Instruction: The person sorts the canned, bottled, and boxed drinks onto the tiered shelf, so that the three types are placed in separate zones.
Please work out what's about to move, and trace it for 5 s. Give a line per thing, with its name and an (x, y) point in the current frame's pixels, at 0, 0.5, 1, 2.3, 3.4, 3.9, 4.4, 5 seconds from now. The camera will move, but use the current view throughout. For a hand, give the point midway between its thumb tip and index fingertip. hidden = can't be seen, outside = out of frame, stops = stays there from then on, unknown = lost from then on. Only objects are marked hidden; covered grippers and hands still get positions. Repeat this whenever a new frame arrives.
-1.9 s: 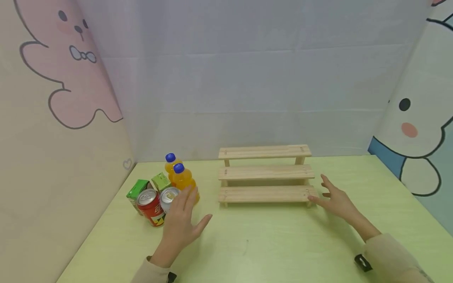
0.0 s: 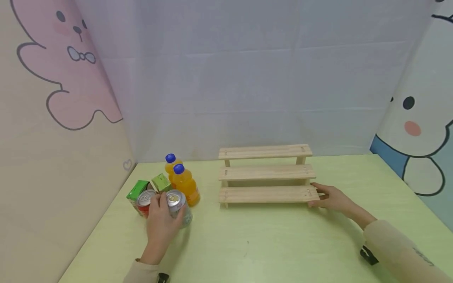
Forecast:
silver soda can: (178, 206) (182, 208) (183, 208) (202, 184) (228, 162) (238, 155) (250, 149) (265, 144)
left hand: (173, 201) (178, 202) (179, 202) (201, 178) (227, 153) (237, 145) (250, 139) (265, 134)

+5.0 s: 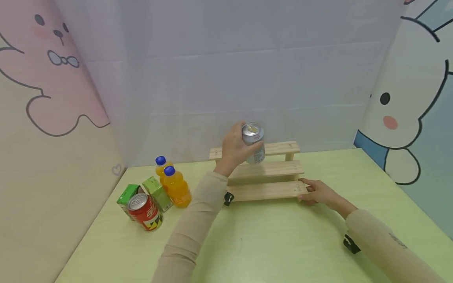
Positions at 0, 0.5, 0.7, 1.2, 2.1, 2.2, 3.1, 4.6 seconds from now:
silver soda can: (254, 143) (264, 136) (270, 136) (276, 135) stops
left hand: (253, 133) (264, 126) (269, 125) (277, 125) (277, 123) (276, 123) (264, 136) (245, 166)

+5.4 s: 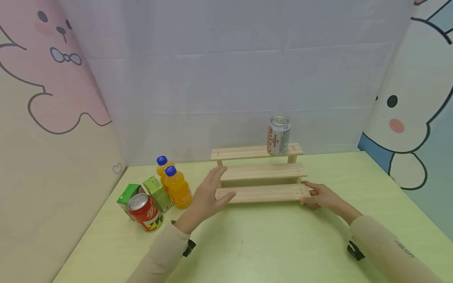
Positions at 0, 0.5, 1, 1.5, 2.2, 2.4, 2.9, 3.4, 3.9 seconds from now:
left hand: (230, 181) (216, 187) (202, 191) (188, 194) (163, 196) (157, 197) (145, 200) (139, 203) (140, 205)

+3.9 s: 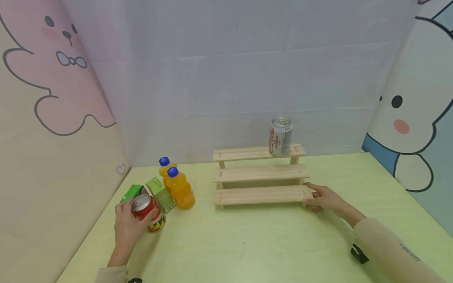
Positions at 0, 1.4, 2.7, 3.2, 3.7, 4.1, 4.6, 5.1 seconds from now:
red soda can: (148, 212) (150, 211) (160, 206) (168, 199) (178, 192) (184, 185) (194, 179) (204, 174)
left hand: (142, 206) (145, 205) (157, 200) (166, 194) (176, 186) (184, 178) (193, 173) (204, 168)

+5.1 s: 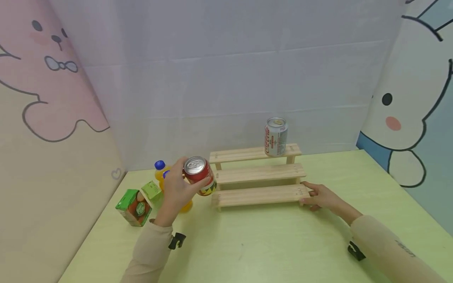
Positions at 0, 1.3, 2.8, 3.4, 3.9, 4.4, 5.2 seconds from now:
red soda can: (200, 175) (220, 158) (229, 143) stops
left hand: (200, 170) (221, 151) (229, 134) (228, 131) (224, 137) (221, 145) (214, 163)

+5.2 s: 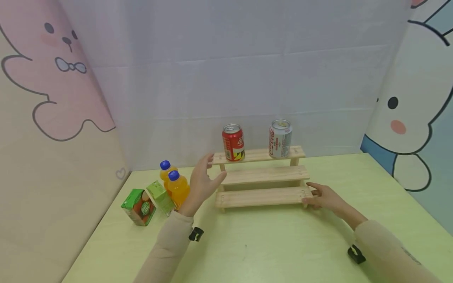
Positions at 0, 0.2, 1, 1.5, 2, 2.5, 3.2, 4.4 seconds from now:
orange juice bottle with blue cap: (180, 190) (180, 190) (180, 190) (180, 190) (180, 190) (180, 190) (184, 192) (193, 183)
left hand: (219, 163) (216, 168) (203, 180) (194, 186) (179, 182) (171, 176) (177, 174) (185, 165)

